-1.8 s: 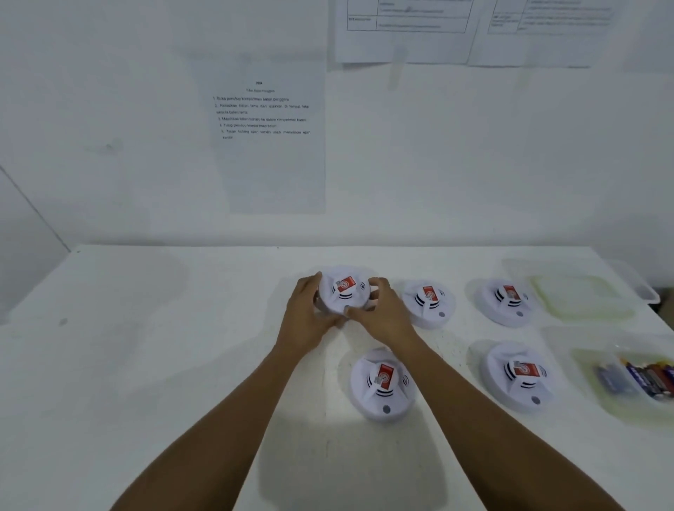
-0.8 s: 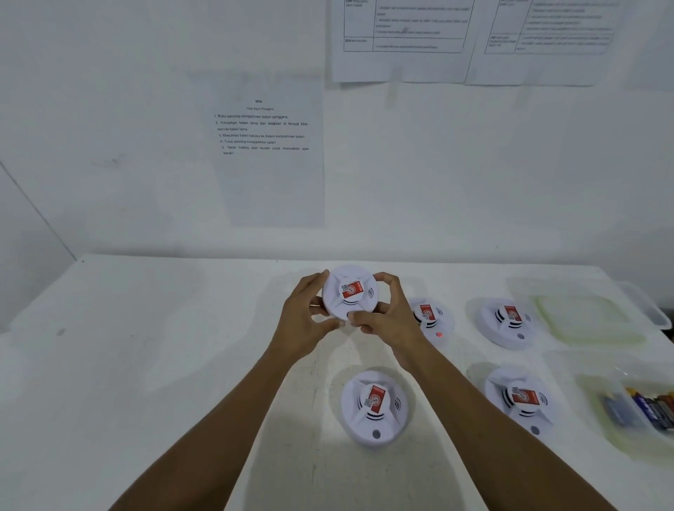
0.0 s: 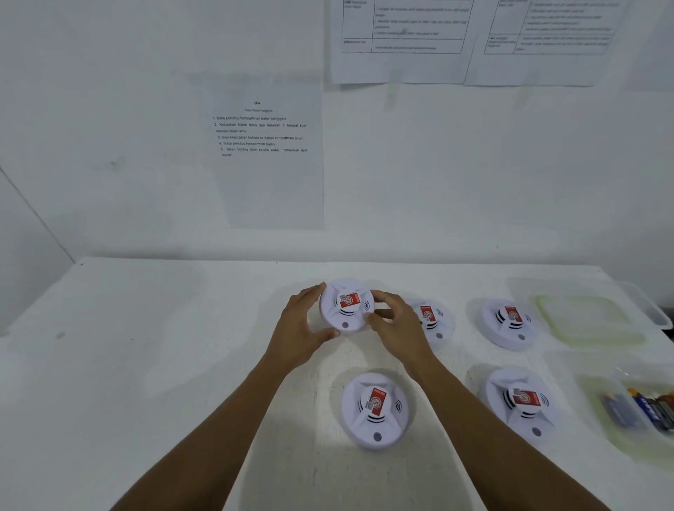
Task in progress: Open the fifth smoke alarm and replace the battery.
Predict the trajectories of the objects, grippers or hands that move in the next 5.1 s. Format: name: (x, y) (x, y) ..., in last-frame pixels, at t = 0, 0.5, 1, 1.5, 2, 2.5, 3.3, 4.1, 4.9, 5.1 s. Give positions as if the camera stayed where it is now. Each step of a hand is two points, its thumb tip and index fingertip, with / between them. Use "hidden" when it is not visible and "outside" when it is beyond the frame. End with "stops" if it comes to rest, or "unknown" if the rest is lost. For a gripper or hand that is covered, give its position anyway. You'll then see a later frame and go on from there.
white round smoke alarm: (348, 305) (344, 309) (346, 310) (345, 310) (345, 312) (344, 313) (343, 317) stops
left hand: (342, 328)/(331, 293) (339, 333)/(333, 303) (343, 332)/(332, 297) (342, 334)/(330, 299) (344, 337)/(332, 301) (342, 336)/(331, 302) (347, 340)/(335, 313) (428, 348)/(414, 309) (428, 337)/(420, 288) (430, 342)/(422, 291)
right hand: (364, 310)/(365, 292) (363, 327)/(363, 295) (361, 332)/(366, 296) (362, 331)/(366, 297) (359, 331)/(365, 298) (360, 331)/(365, 300) (359, 334)/(359, 307) (441, 332)/(446, 303) (442, 337)/(454, 295) (443, 341)/(455, 298)

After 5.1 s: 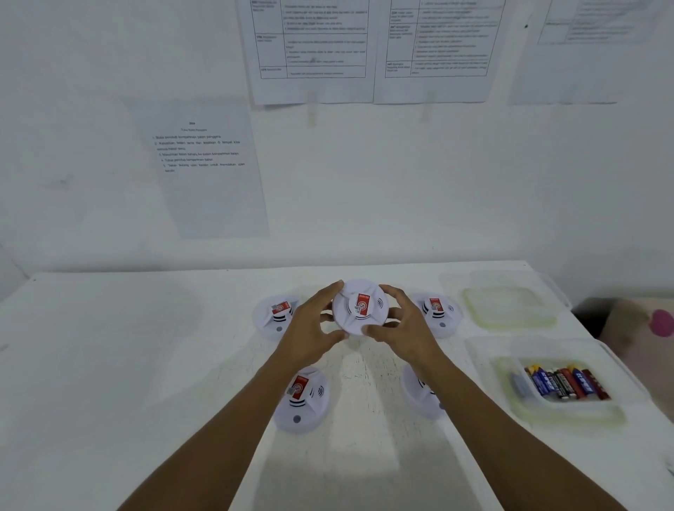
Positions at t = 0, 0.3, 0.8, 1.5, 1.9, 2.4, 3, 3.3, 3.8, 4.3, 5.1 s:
right hand: (360, 329)/(375, 290) (362, 328)/(377, 290) (376, 322)/(378, 289) (376, 321)/(379, 287) (376, 321)/(378, 287) (376, 322)/(379, 289) (375, 320)/(379, 288) (376, 319)/(379, 287) (376, 325)/(379, 287) (373, 326)/(374, 286) (384, 325)/(378, 300)

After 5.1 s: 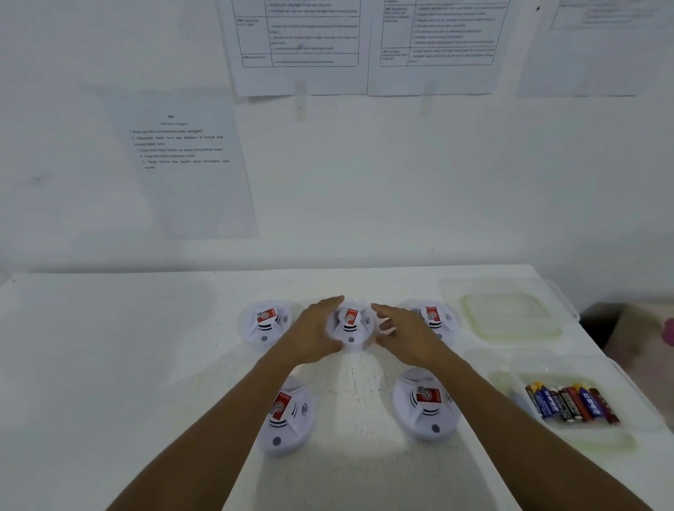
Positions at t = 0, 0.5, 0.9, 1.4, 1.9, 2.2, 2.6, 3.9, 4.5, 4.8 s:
white round smoke alarm: (434, 321) (432, 323) (431, 306) (441, 304) (436, 304) (432, 305) (428, 305) (424, 315) stops
left hand: (345, 343)/(338, 298) (427, 344)/(409, 310) (420, 332)/(410, 289) (428, 333)/(419, 283) (424, 333)/(416, 281) (420, 334)/(411, 282) (412, 334)/(404, 280) (413, 341)/(407, 296) stops
right hand: (376, 335)/(371, 308) (455, 330)/(452, 312) (437, 330)/(452, 291) (442, 329)/(451, 285) (437, 328)/(449, 283) (434, 330)/(445, 284) (445, 333)/(446, 283) (433, 345)/(438, 296) (433, 347)/(437, 305) (433, 346)/(436, 307)

